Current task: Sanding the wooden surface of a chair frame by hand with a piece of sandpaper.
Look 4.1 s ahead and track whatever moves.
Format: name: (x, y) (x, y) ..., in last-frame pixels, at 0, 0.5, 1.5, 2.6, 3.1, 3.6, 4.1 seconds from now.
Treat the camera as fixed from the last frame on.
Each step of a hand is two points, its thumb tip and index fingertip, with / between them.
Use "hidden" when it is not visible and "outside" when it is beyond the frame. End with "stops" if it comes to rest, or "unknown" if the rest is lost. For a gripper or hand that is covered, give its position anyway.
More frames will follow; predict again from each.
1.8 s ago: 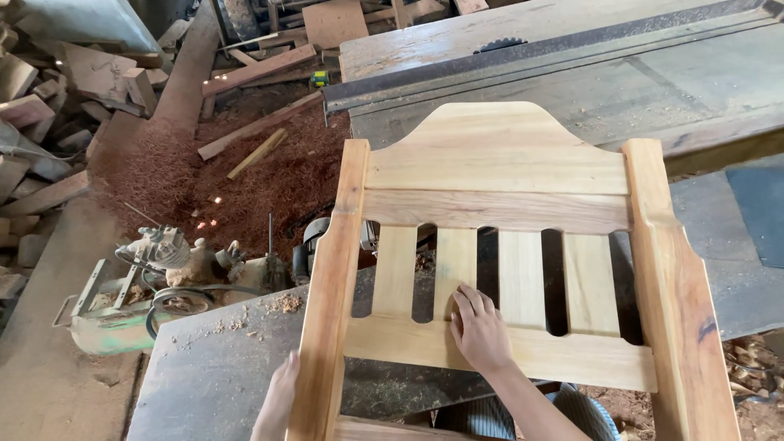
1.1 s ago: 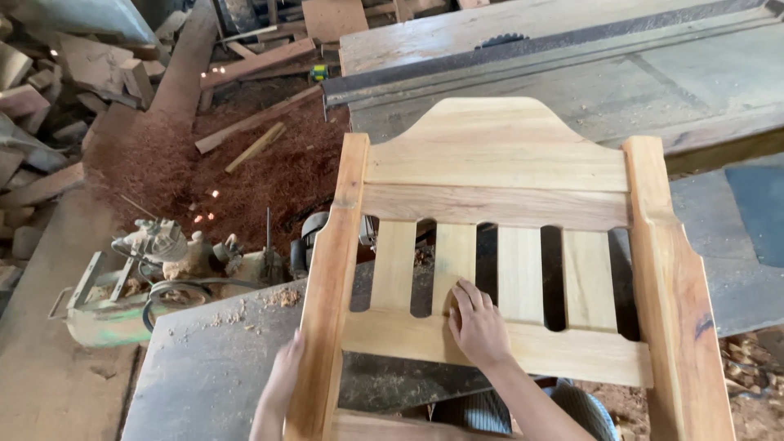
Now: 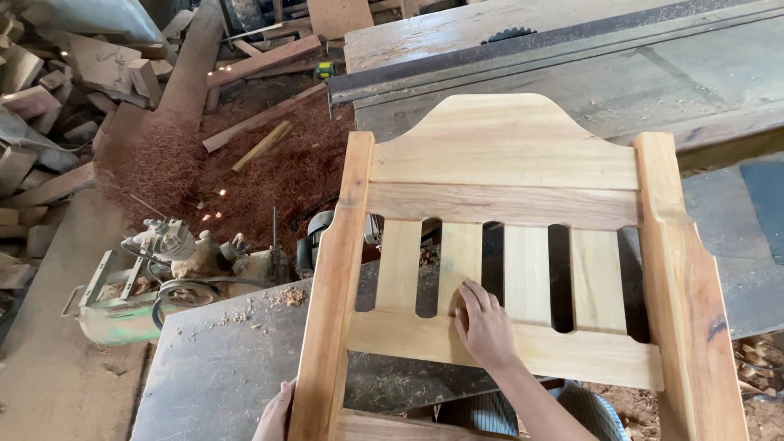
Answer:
left hand: (287, 376)/(312, 374) (295, 360)/(316, 358) (296, 323)/(320, 330) (290, 363)/(312, 361) (291, 357)/(316, 356) (299, 312)/(322, 311) (296, 325)/(324, 329)

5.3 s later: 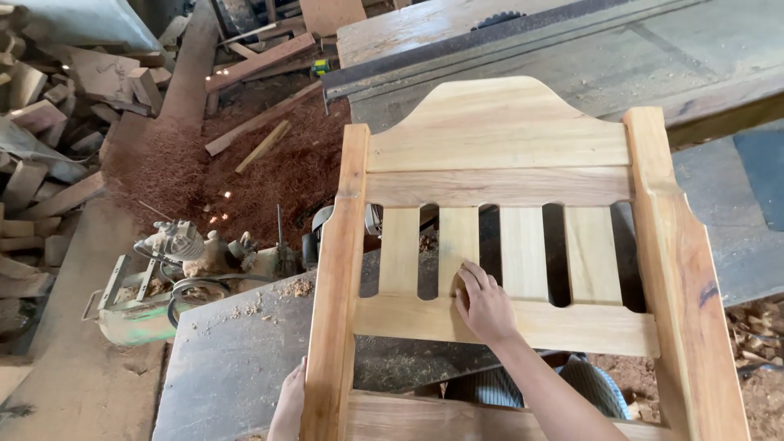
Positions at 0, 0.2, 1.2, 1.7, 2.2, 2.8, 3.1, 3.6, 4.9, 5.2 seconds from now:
small folded piece of dark sandpaper: hidden (279, 350) (712, 438) outside outside outside outside outside (638, 375) (633, 360)
left hand: (303, 358)/(319, 356) (272, 345)/(282, 344) (309, 322)/(308, 330) (300, 317)/(303, 329) (284, 332)/(271, 331) (601, 404)/(623, 372) (686, 404)/(708, 376) outside (326, 215)/(307, 211) (326, 216)/(304, 214)
right hand: (459, 292)/(464, 271) (464, 299)/(470, 278) (696, 435)/(711, 420) outside/(755, 435) outside outside outside outside (620, 370)/(649, 363) (616, 356)/(642, 351)

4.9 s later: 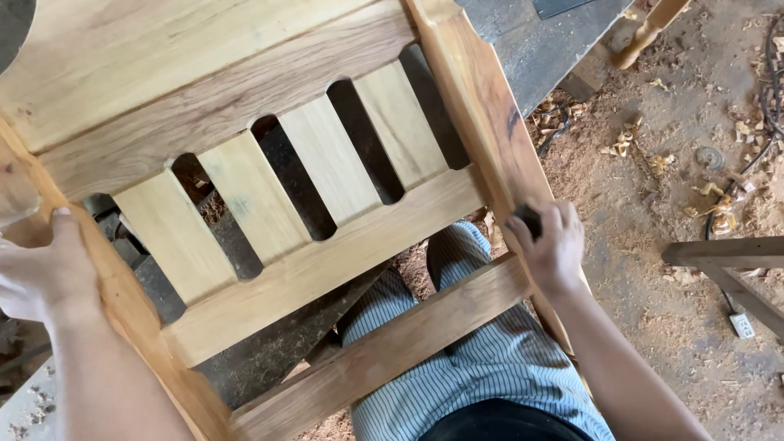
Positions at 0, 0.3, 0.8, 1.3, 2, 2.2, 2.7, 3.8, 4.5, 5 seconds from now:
small folded piece of dark sandpaper: (527, 220) (519, 209) (497, 161) (524, 223) (519, 222) (485, 137) (524, 245) (493, 144) (551, 303) (492, 145)
left hand: (67, 226)/(25, 235) (70, 226)/(24, 242) (72, 227)/(27, 249) (75, 227)/(34, 244) (72, 226)/(27, 235) (69, 226)/(24, 243) (63, 227)/(23, 228) (78, 230)/(33, 249) (62, 214)/(24, 221) (75, 225)/(38, 229)
right hand: (511, 223)/(532, 204) (503, 212)/(523, 196) (483, 167)/(502, 151) (508, 225)/(529, 207) (506, 222)/(525, 205) (476, 143)/(492, 128) (510, 245)/(533, 230) (478, 145)/(497, 126) (536, 298)/(554, 277) (481, 152)/(496, 132)

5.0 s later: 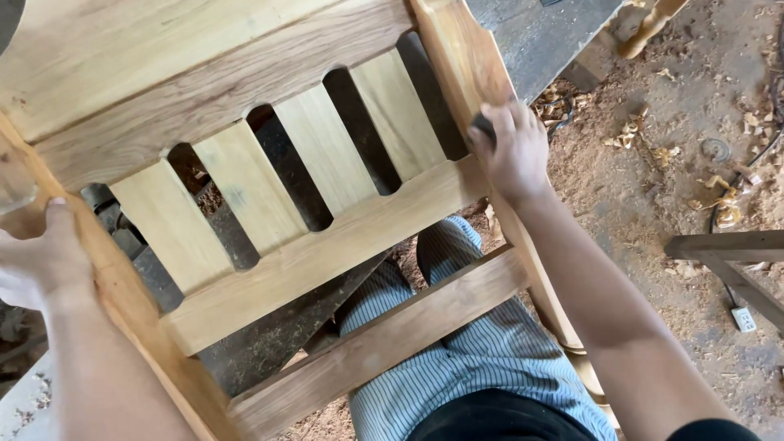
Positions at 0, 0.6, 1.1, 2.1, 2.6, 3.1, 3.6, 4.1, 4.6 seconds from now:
small folded piece of dark sandpaper: (484, 127) (585, 337) (606, 313) (582, 322) (575, 316) (611, 271) (550, 257) (499, 133) (502, 134)
left hand: (61, 214)/(23, 219) (122, 180)/(72, 163) (581, 309)/(591, 276) (584, 289)/(602, 264) (537, 103)/(510, 100) (570, 235)/(574, 222) (460, 97)/(425, 62) (467, 106)/(431, 79) (465, 102)/(429, 76)
right hand: (473, 135)/(488, 114) (569, 330)/(587, 318) (627, 298)/(622, 294) (597, 308)/(581, 309) (590, 303)/(573, 305) (614, 273)/(619, 276) (548, 269)/(560, 232) (509, 151)/(512, 104) (506, 151)/(510, 112)

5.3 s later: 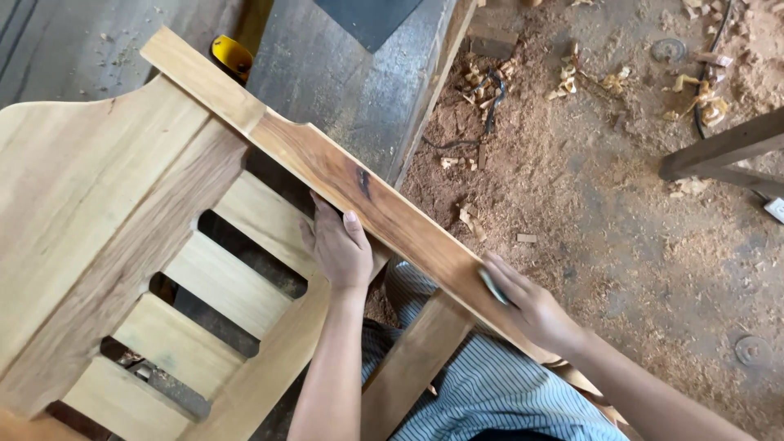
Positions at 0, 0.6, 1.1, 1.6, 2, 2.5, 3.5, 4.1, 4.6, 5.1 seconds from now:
small folded piece of dark sandpaper: (494, 287) (396, 207) (303, 118) (581, 343) (467, 261) (654, 333) (546, 273) (298, 148) (340, 174) (357, 188)
left hand: (348, 207)/(315, 189) (356, 206)/(316, 189) (350, 202)/(317, 187) (358, 207)/(319, 183) (383, 199)/(360, 160) (551, 315)/(526, 311) (421, 263)/(374, 253) (280, 326)/(241, 315) (280, 320)/(245, 309) (277, 319)/(245, 308)
right hand: (495, 297)/(485, 258) (403, 220)/(385, 178) (318, 140)/(303, 103) (577, 359)/(570, 316) (476, 286)/(472, 247) (658, 331)/(650, 319) (537, 265)/(555, 239) (293, 162)/(298, 139) (327, 183)/(333, 157) (338, 192)/(346, 166)

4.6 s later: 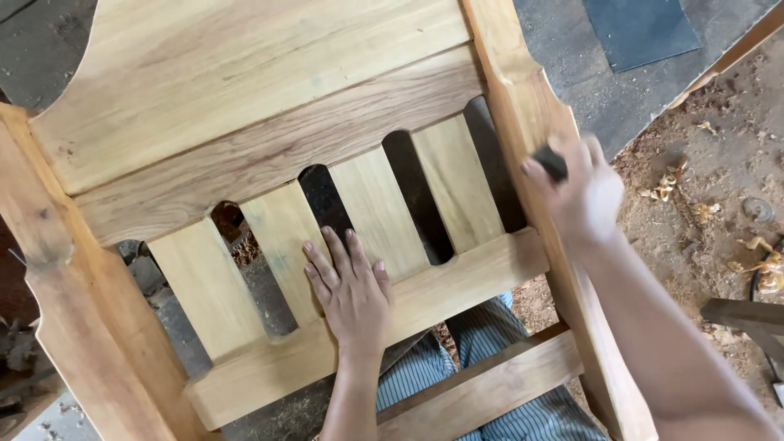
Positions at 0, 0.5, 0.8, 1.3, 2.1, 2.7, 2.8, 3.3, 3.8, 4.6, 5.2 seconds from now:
small folded piece of dark sandpaper: (550, 163) (555, 185) (517, 61) (569, 180) (571, 220) (560, 182) (569, 203) (562, 182) (518, 57) (593, 203) (640, 293)
left hand: (377, 263)/(346, 232) (377, 261)/(346, 230) (377, 260)/(348, 231) (378, 261)/(346, 232) (379, 256)/(349, 230) (382, 254)/(353, 229) (382, 254)/(352, 228) (382, 255)/(354, 229) (383, 252)/(356, 226) (386, 255)/(356, 227) (596, 303)/(606, 249)
right hand: (527, 163)/(558, 144) (530, 177)/(561, 159) (505, 65)/(527, 51) (531, 209)/(597, 118) (548, 216)/(573, 196) (539, 177)/(564, 166) (546, 197)/(572, 187) (546, 177)/(566, 175) (508, 66)/(530, 54) outside/(573, 0) (654, 274)/(657, 271)

